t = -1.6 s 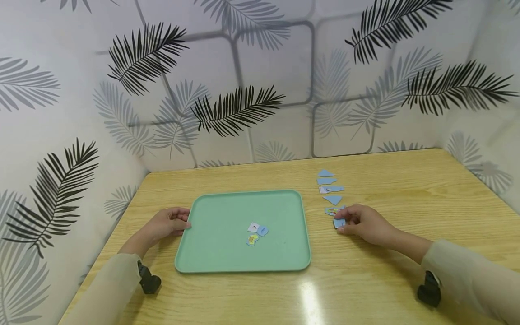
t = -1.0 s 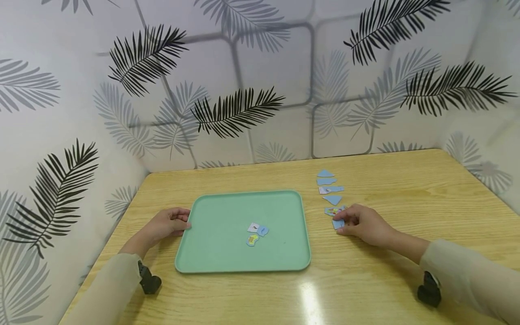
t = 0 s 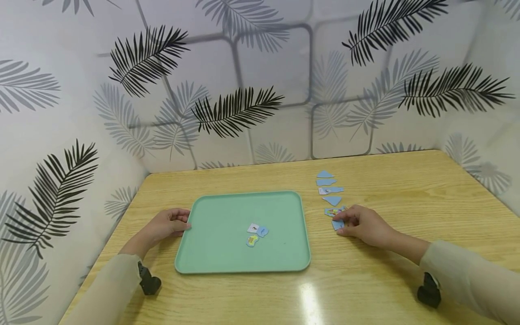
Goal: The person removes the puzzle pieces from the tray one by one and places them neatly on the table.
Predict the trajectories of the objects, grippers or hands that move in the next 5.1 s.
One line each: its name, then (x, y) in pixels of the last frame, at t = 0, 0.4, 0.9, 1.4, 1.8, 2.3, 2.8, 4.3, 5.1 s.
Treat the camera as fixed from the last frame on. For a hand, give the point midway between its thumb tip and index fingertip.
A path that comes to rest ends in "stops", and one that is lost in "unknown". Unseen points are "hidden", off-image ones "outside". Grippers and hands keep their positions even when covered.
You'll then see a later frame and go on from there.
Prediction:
right hand: (330, 220) (331, 220) (327, 217) (312, 212) (293, 212) (274, 216) (263, 219) (258, 226) (260, 225)

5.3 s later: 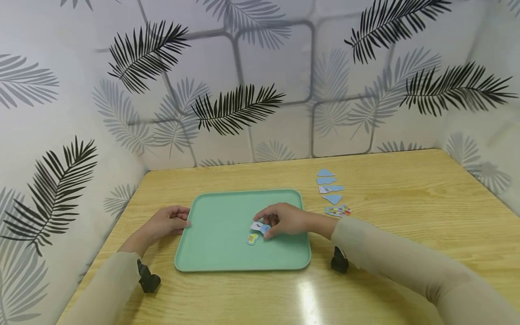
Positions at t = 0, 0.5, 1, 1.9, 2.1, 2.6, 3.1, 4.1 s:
white and blue puzzle piece: (261, 227) (268, 226) (278, 226) (318, 225) (324, 227) (339, 231) (343, 235) (347, 239)
right hand: (261, 224) (267, 222) (278, 222) (315, 221) (321, 222) (335, 226) (340, 229) (343, 233)

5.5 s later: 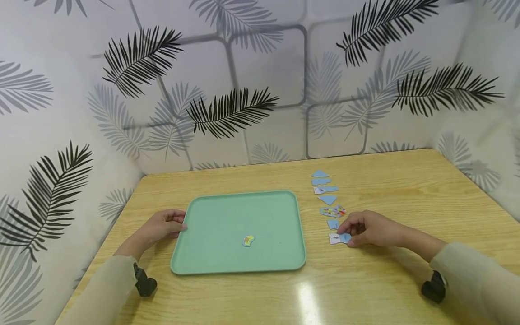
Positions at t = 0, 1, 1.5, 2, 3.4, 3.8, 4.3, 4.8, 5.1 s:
right hand: (338, 232) (338, 232) (332, 225) (307, 220) (251, 232) (249, 234) stops

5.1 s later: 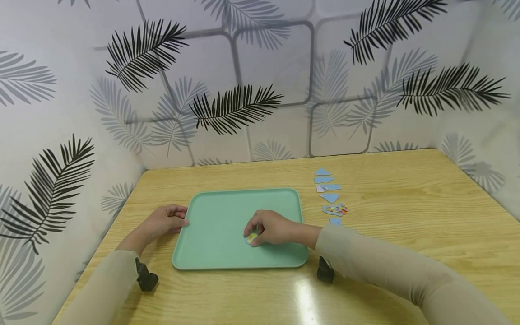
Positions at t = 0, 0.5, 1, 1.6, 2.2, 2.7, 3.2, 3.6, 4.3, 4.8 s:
yellow patterned puzzle piece: (252, 238) (251, 238) (252, 236) (266, 231) (289, 227) (311, 223) (328, 229) (338, 236) (345, 245) (345, 248)
right hand: (251, 235) (251, 235) (251, 232) (264, 228) (285, 224) (305, 221) (320, 226) (330, 231) (337, 242) (337, 244)

